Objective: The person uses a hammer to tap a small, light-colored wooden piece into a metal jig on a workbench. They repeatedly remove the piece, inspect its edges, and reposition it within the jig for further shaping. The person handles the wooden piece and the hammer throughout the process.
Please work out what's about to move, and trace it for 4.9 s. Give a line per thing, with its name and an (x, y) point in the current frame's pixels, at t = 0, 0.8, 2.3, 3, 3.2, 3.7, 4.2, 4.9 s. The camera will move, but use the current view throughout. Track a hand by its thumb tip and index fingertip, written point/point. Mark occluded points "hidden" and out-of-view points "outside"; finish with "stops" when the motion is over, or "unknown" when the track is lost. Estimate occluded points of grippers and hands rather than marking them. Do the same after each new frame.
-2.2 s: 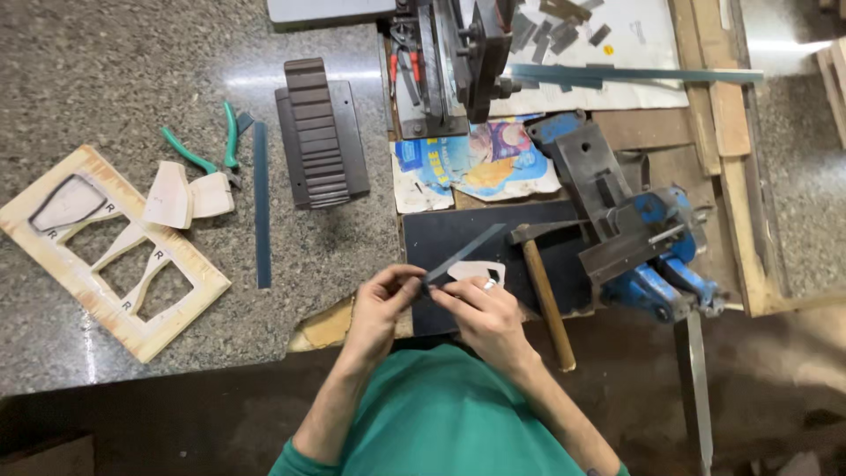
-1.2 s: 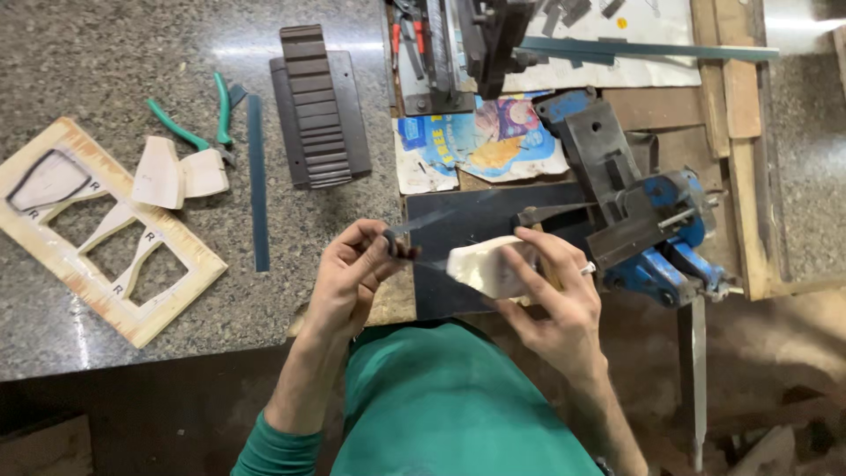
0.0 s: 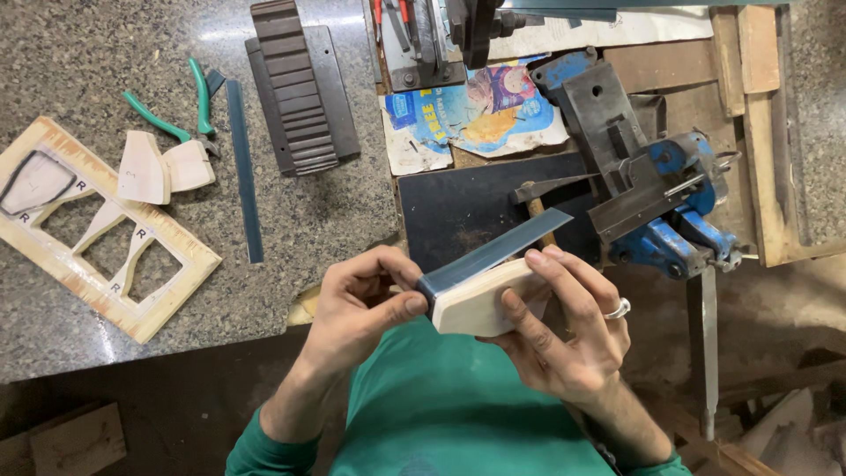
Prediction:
bent blue steel strip: (478, 259) (370, 223) outside outside outside outside (489, 91) (406, 169)
small light wooden template piece: (486, 300) (472, 238) (464, 242) (464, 242) (464, 242) (464, 242) (464, 242) (509, 218)
wooden-handled hammer: (539, 214) (539, 214) outside outside outside (587, 31) (540, 256) (560, 177)
left hand: (419, 302)/(419, 282) (361, 212)/(377, 211) outside outside outside outside (454, 162)/(463, 142) (362, 187)/(383, 184)
right hand: (481, 330)/(500, 291) (469, 257)/(483, 224) (537, 7)/outside (530, 19)/(536, 11) (520, 35)/(527, 26) (540, 76)/(539, 74) (517, 238)/(528, 210) (497, 246)/(526, 192)

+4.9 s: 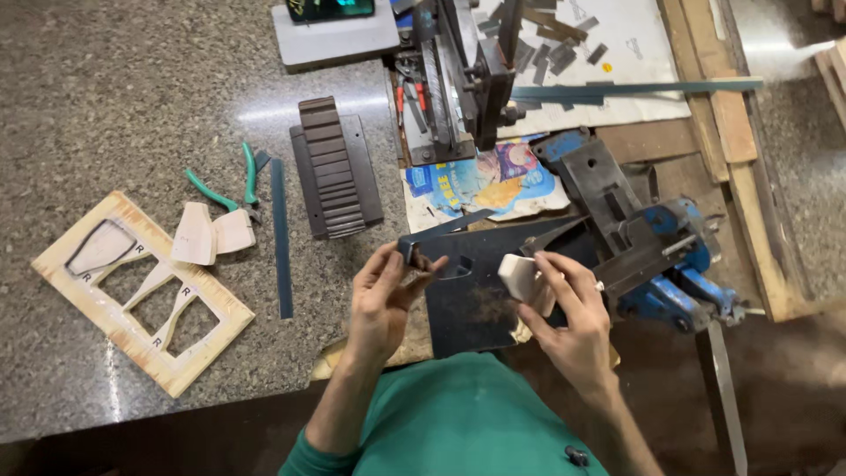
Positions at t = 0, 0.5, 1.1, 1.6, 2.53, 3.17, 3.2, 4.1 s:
bent blue steel strip: (434, 241) (494, 247) (502, 255) (514, 258) stops
small light wooden template piece: (524, 280) (497, 286) (503, 295) (500, 300) (499, 306) (505, 306) (505, 305) (517, 299)
left hand: (395, 257)/(413, 254) (431, 284)/(450, 265) (441, 295)/(469, 281) (445, 294)/(458, 259) (453, 300)/(479, 264) (444, 306)/(474, 272) (443, 307)/(474, 274) (459, 316)/(477, 282)
right hand: (514, 306)/(538, 258) (486, 305)/(508, 260) (494, 309)/(517, 271) (497, 308)/(513, 281) (493, 319)/(507, 290) (534, 316)/(559, 282) (535, 316)/(560, 284) (488, 333)/(579, 267)

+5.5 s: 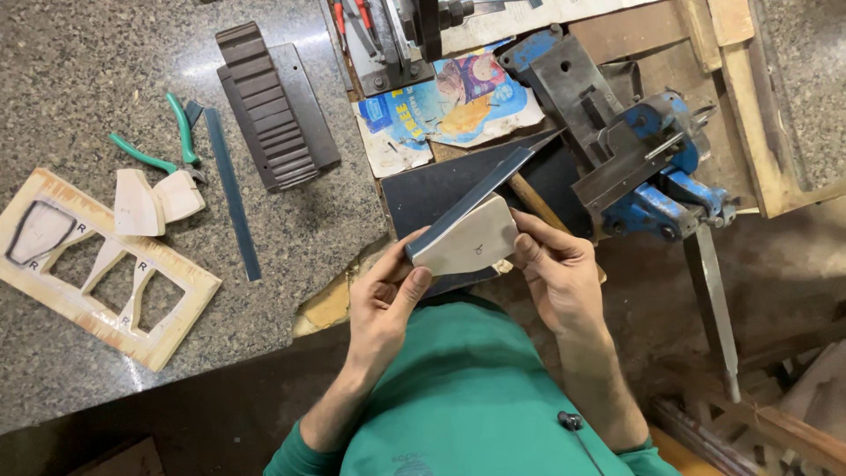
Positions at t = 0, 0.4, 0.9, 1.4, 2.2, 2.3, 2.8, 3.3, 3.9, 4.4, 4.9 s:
bent blue steel strip: (460, 210) (462, 209) (470, 209) (438, 234) (495, 331) (496, 331) (502, 336) (499, 330) (486, 313) (457, 293) (449, 300)
small light wooden template piece: (471, 239) (480, 237) (486, 238) (468, 261) (509, 312) (510, 313) (516, 318) (513, 313) (499, 291) (450, 271) (457, 308)
left hand: (427, 274)/(426, 232) (438, 280)/(426, 234) (440, 278)/(445, 244) (439, 274)/(445, 236) (437, 327)/(460, 311) (437, 331)/(464, 314) (444, 347)/(478, 330) (448, 336)/(482, 327) (425, 329)/(468, 311) (412, 305)/(440, 290) (419, 308)/(427, 296)
right hand: (523, 243)/(518, 215) (514, 248)/(522, 203) (447, 298)/(523, 189) (457, 314)/(480, 210) (567, 342)/(470, 280) (571, 342)/(470, 280) (571, 342)/(475, 287) (564, 339)/(470, 282) (544, 331)/(461, 266) (487, 249)/(455, 251) (488, 298)/(474, 289)

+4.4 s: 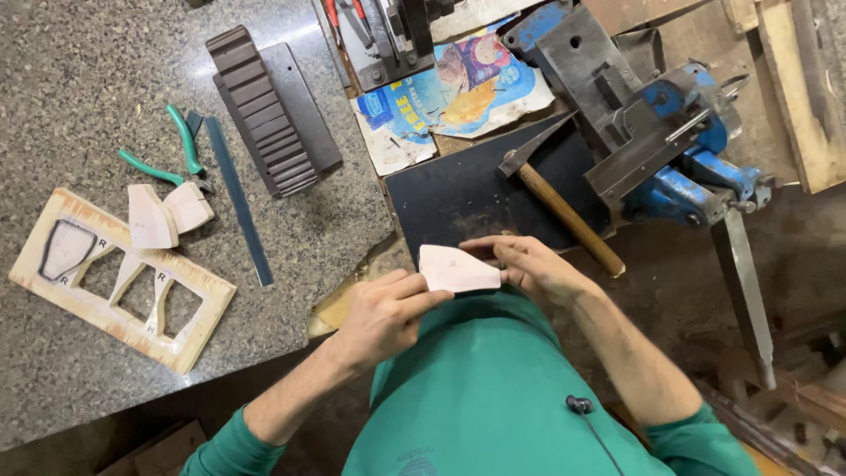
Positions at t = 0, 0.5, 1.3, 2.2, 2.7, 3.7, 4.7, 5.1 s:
bent blue steel strip: (465, 292) (458, 299) (436, 297) (435, 290) (434, 293) (436, 222) (580, 46) (584, 45)
small light wooden template piece: (457, 270) (467, 307) (455, 302) (456, 297) (455, 300) (454, 236) (427, 196) (427, 196)
long steel bender lever: (744, 297) (744, 297) (744, 297) (744, 297) (744, 297) (744, 297) (717, 303) (711, 303)
left hand: (419, 307)/(445, 292) (427, 308)/(436, 295) (418, 315)/(427, 299) (423, 308)/(431, 291) (422, 308)/(432, 293) (420, 242)/(421, 227) (555, 90)/(575, 69) (562, 86)/(579, 72)
right hand: (495, 246)/(464, 246) (498, 297)/(484, 286) (471, 287)/(465, 279) (473, 276)/(463, 263) (469, 277)/(464, 268) (478, 205)/(471, 190) (735, 369)/(754, 363) (749, 375)/(761, 370)

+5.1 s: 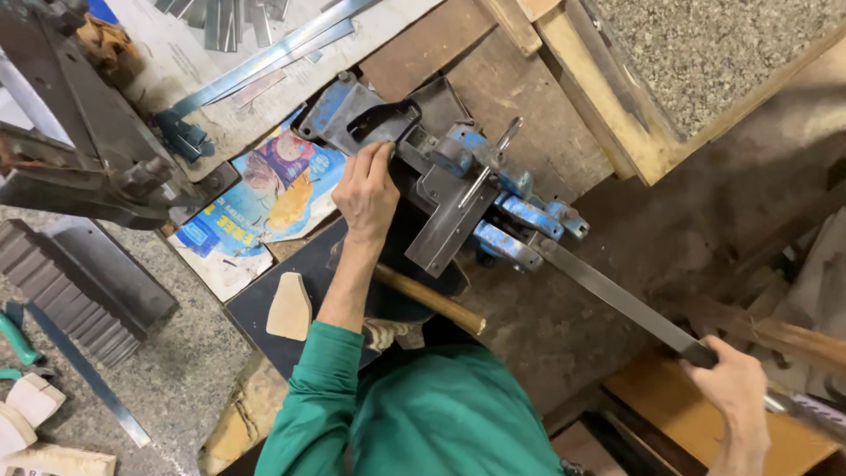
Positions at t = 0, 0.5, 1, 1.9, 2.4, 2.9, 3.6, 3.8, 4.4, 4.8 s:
bent blue steel strip: (386, 119) (389, 120) (384, 123) (381, 123) (350, 233) (268, 337) (222, 366) (224, 365) (203, 391) (171, 396)
small light wooden template piece: (290, 308) (290, 308) (290, 308) (290, 308) (290, 308) (290, 308) (327, 296) (346, 291) (242, 374) (172, 425)
long steel bender lever: (628, 304) (612, 303) (613, 304) (614, 298) (561, 370) stops
left hand: (382, 163)/(390, 146) (388, 164)/(387, 149) (384, 163)/(389, 147) (376, 163)/(378, 151) (344, 266)/(327, 234) (232, 361)/(230, 332) (200, 372)/(213, 371) (201, 371)/(215, 372) (175, 393)/(192, 393) (169, 410)/(187, 396)
right hand: (687, 365)/(699, 355) (653, 354)/(663, 338) (658, 356)/(672, 333) (654, 357)/(670, 326) (547, 298)/(555, 267) (312, 370)/(311, 355) (323, 312)/(314, 278) (339, 290)/(334, 254) (239, 399)/(212, 334) (175, 457)/(123, 408)

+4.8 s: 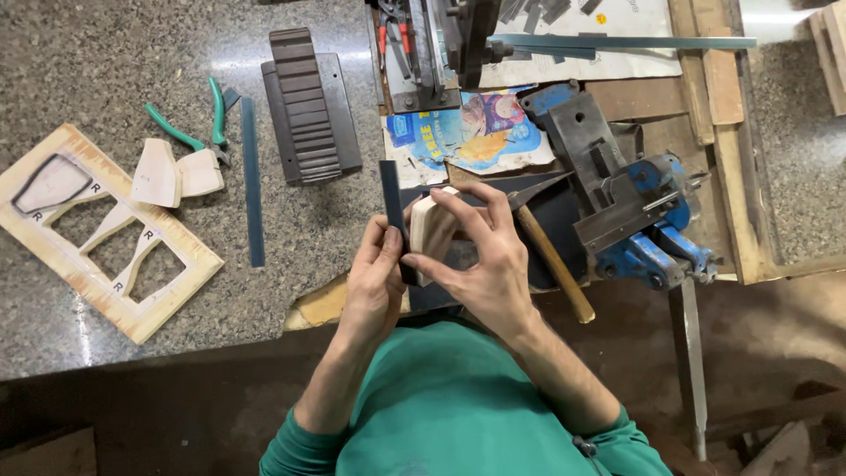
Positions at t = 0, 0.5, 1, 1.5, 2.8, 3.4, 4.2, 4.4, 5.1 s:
bent blue steel strip: (395, 222) (403, 234) (431, 246) (459, 246) (485, 254) (474, 256) (453, 192) (493, 154) (582, 132)
small light wooden template piece: (431, 231) (431, 248) (448, 272) (459, 275) (480, 288) (472, 293) (487, 195) stops
long steel bender lever: (689, 366) (689, 366) (689, 366) (689, 366) (689, 366) (689, 366) (689, 366) (689, 366) (655, 386)
left hand: (389, 232)/(402, 230) (395, 241)/(410, 237) (408, 246)/(432, 228) (418, 291)/(422, 259) (433, 303)/(445, 269) (438, 295)/(454, 275) (448, 217)/(443, 205) (488, 195)/(480, 175) (566, 151)/(574, 140)
right hand: (410, 260)/(436, 191) (411, 280)/(435, 212) (457, 265)/(463, 227) (490, 284)/(494, 250) (519, 314)/(520, 263) (527, 284)/(488, 270) (511, 245)/(494, 239) (589, 291)/(593, 279) (701, 459)/(716, 465)

